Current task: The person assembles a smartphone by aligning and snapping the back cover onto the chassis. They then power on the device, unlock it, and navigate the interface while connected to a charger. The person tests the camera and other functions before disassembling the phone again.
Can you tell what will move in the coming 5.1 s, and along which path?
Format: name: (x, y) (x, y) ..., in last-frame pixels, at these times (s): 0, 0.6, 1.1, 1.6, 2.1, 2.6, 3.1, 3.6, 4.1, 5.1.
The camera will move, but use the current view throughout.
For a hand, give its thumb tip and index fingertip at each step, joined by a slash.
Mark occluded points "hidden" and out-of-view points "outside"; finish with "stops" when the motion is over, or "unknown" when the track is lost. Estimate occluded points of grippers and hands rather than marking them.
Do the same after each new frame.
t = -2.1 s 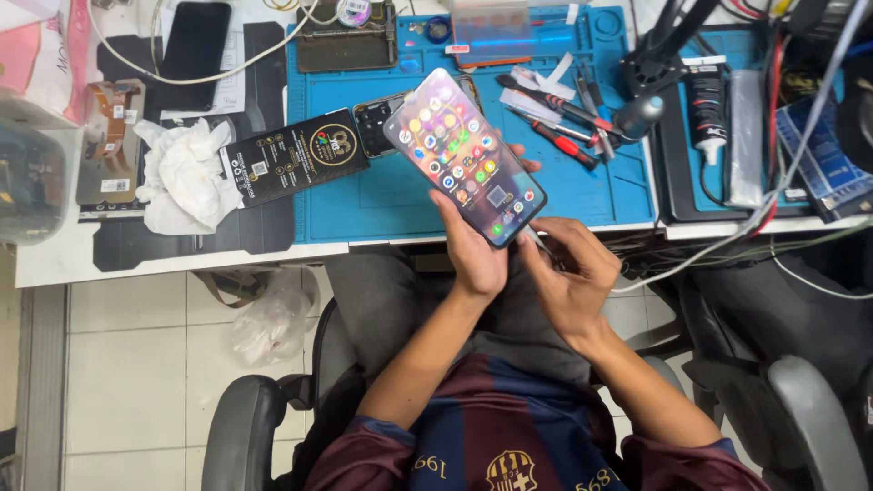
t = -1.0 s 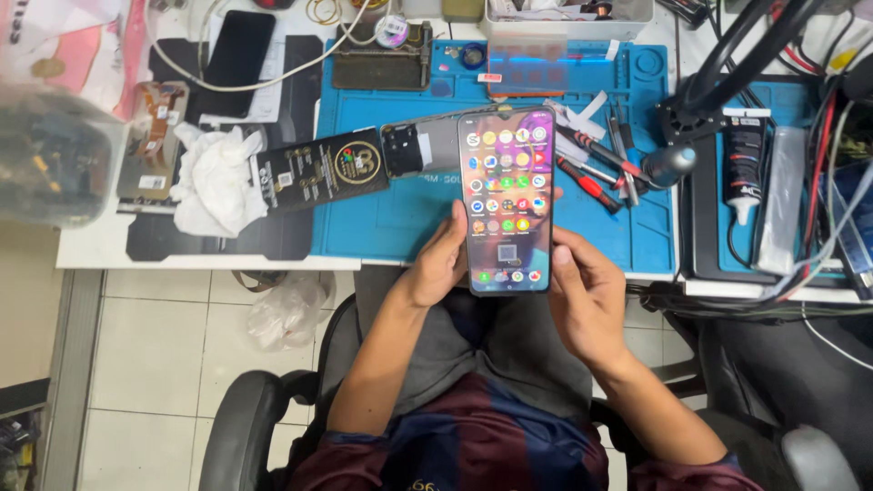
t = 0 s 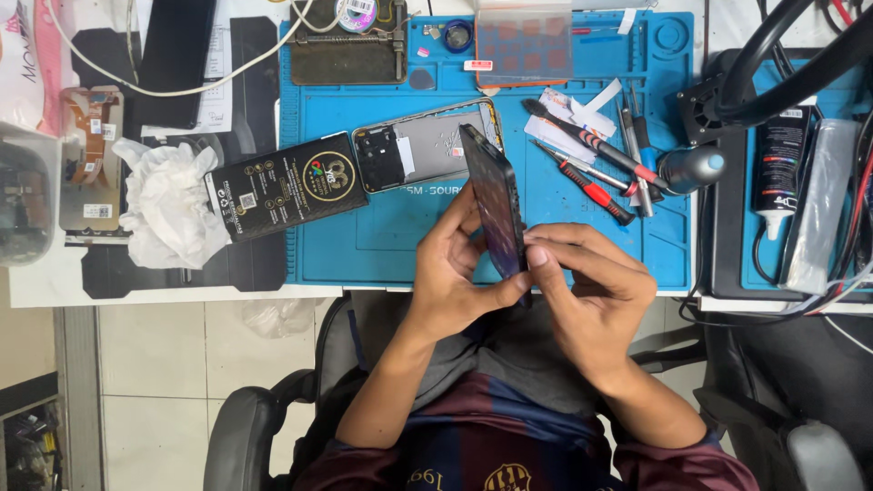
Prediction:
smartphone with exposed battery: (495, 207) (498, 209) (461, 187) (481, 215) (474, 238) stops
pale green phone housing frame: (427, 145) (427, 145) (427, 145) (434, 143) (441, 135) (457, 151) (489, 201) (484, 233) (477, 236) (478, 236)
left hand: (529, 283)/(486, 169) (539, 278)/(495, 170) (513, 256)/(468, 150) (403, 204)/(371, 89) (400, 187)/(374, 75) (413, 199)/(417, 143) (422, 197)/(448, 196) (420, 281)/(434, 208) (409, 282)/(414, 235) (409, 272)/(409, 239)
right hand: (534, 253)/(530, 240) (544, 246)/(539, 236) (508, 274)/(516, 149) (532, 276)/(546, 148) (521, 269)/(524, 186) (533, 257)/(558, 181) (568, 209)/(538, 184) (542, 281)/(515, 213) (543, 283)/(514, 219) (550, 273)/(537, 219)

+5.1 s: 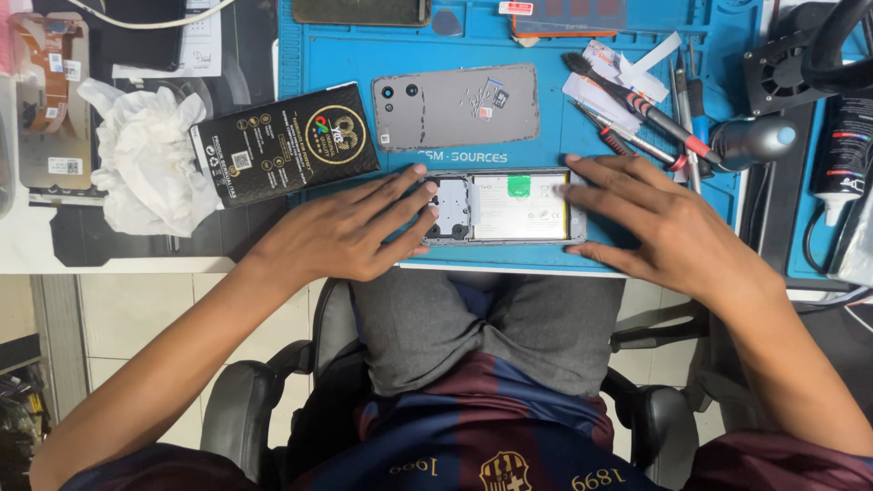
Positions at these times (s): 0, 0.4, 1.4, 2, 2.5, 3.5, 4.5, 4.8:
smartphone with exposed battery: (502, 209) (510, 188) (516, 160) (517, 169) (515, 180) (459, 179) (449, 184) (457, 188)
pale green phone housing frame: (499, 207) (510, 192) (517, 150) (518, 163) (515, 177) (456, 177) (443, 185) (448, 190)
left hand: (420, 244)/(422, 208) (423, 216)/(427, 183) (411, 161)/(429, 132) (425, 171)/(428, 138) (434, 184)/(426, 170) (447, 197)/(438, 172) (438, 207)/(429, 183) (444, 211)/(433, 192)
right hand: (576, 250)/(567, 191) (595, 206)/(595, 177) (602, 164)/(609, 143) (610, 176)/(616, 171) (579, 203)/(599, 175) (492, 201)/(495, 173) (465, 204)/(470, 184) (471, 217)/(481, 194)

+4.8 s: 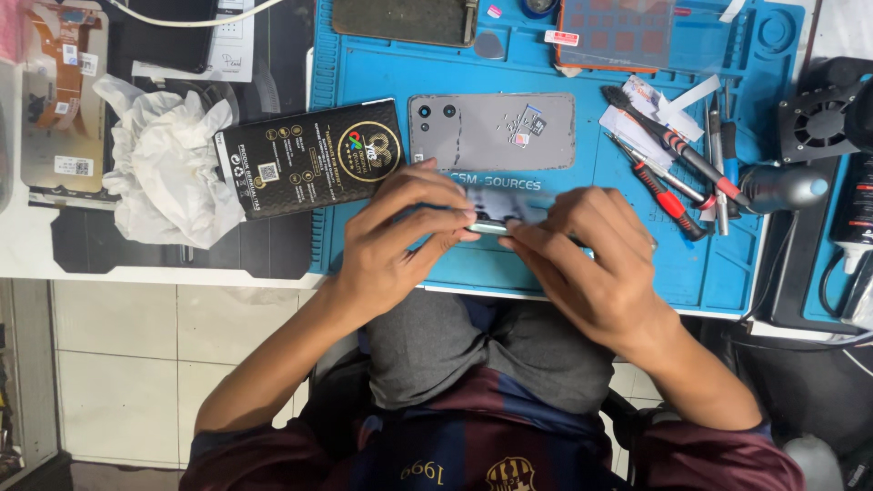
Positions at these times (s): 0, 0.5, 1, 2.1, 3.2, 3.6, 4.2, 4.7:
smartphone with exposed battery: (502, 221) (553, 217) (535, 221) (536, 351) (549, 358) (558, 353) (543, 320) (537, 315)
pale green phone housing frame: (496, 225) (550, 214) (532, 218) (536, 348) (549, 355) (558, 349) (543, 316) (537, 315)
left hand: (474, 236)/(469, 219) (494, 250)/(480, 188) (468, 213)/(462, 175) (485, 290)/(490, 249) (515, 325)/(521, 289) (518, 329)/(521, 303) (485, 295)/(490, 281) (544, 367)/(529, 306)
right hand: (504, 245)/(519, 225) (510, 252)/(528, 257) (554, 184)/(570, 136) (569, 298)/(575, 247) (604, 299)/(601, 273) (615, 310)/(609, 287) (581, 311)/(580, 287) (563, 331)/(571, 309)

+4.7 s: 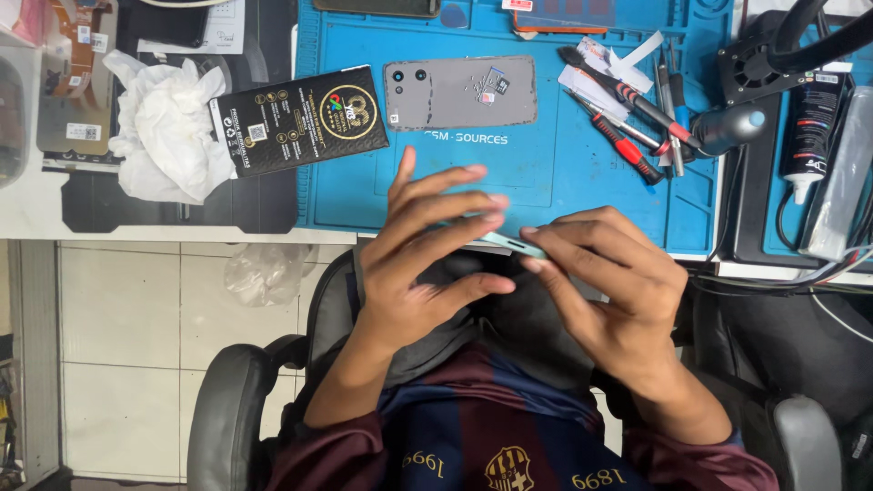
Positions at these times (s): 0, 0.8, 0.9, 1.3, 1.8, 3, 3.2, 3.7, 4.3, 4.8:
smartphone with exposed battery: (505, 243) (526, 261) (525, 265) (538, 272) (538, 269) outside outside outside (628, 404) (514, 355)
pale green phone housing frame: (505, 243) (519, 274) (518, 278) (542, 290) (545, 285) outside outside outside (628, 404) (514, 355)
left hand: (509, 281)/(490, 219) (522, 290)/(503, 249) (526, 288)/(515, 261) (513, 303)/(500, 284) (511, 294)/(491, 271) (760, 484)/(784, 468) outside (744, 482)/(770, 477) (603, 356)/(610, 342) (492, 311)/(490, 304)
right hand: (530, 258)/(534, 231) (550, 277)/(568, 259) (544, 282)/(558, 260) (573, 304)/(588, 274) (610, 298)/(604, 262) outside outside outside (688, 376)/(678, 353) (526, 288)/(522, 276)

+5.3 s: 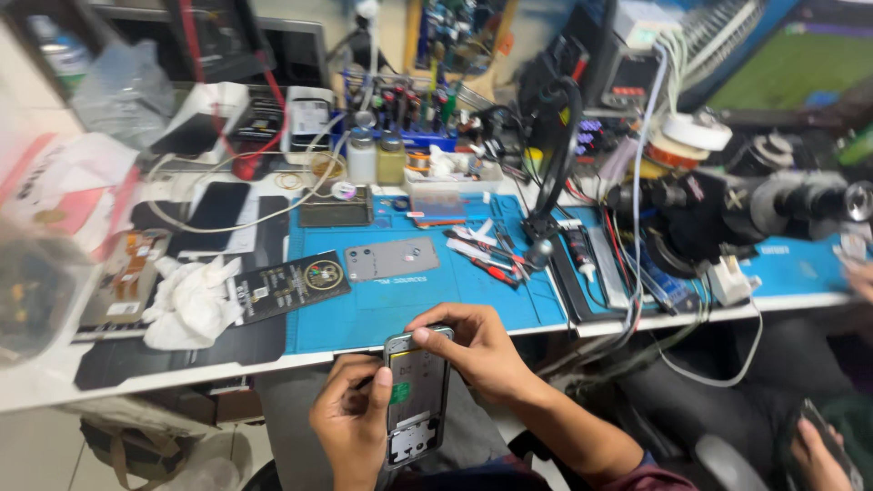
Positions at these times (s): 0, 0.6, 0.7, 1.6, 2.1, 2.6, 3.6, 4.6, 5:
smartphone with exposed battery: (416, 396) (488, 399) (500, 392) (526, 350) (535, 352) (538, 365) (515, 352) (515, 343) (489, 348)
pale green phone housing frame: (416, 396) (488, 399) (500, 392) (526, 354) (534, 349) (538, 364) (518, 358) (513, 342) (488, 346)
left hand: (386, 369)/(385, 371) (456, 365)/(452, 371) (468, 359)/(461, 368) (501, 342)/(500, 342) (519, 349)/(503, 320) (505, 352)/(495, 351) (503, 360)/(492, 348) (481, 363)/(485, 354) (461, 358)/(470, 349)
right hand: (418, 336)/(408, 332) (507, 358)/(497, 343) (523, 360)/(510, 347) (557, 368)/(543, 353) (554, 366)/(550, 351) (564, 376)/(561, 356) (551, 361)/(550, 346) (514, 307)/(511, 306) (514, 303)/(504, 289)

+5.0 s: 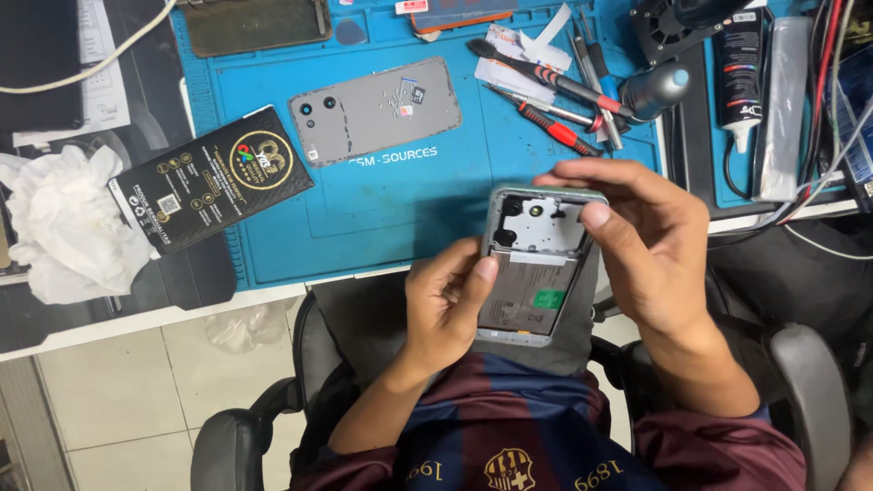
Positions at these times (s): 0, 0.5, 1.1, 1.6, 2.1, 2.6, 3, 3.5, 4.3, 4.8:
smartphone with exposed battery: (532, 266) (538, 277) (543, 299) (485, 259) (477, 257) (466, 247) (493, 230) (489, 241) (466, 250) (460, 251)
pale green phone housing frame: (532, 263) (538, 275) (564, 352) (490, 254) (471, 265) (459, 257) (478, 245) (476, 261) (454, 287) (456, 300)
left hand: (489, 263)/(504, 243) (475, 270)/(486, 233) (519, 358)/(523, 323) (395, 205)/(432, 188) (440, 252)/(455, 155) (393, 221)/(431, 147) (435, 236)/(492, 158) (490, 273)/(501, 173) (487, 303)/(460, 165) (508, 312)/(442, 171)
right hand: (590, 213)/(574, 175) (591, 245)/(590, 230) (597, 316)/(591, 283) (526, 296)/(541, 274) (507, 305)/(526, 281) (522, 314)/(542, 296) (546, 303)/(560, 302) (568, 337)/(603, 306) (579, 351)/(601, 303) (593, 317)/(598, 281)

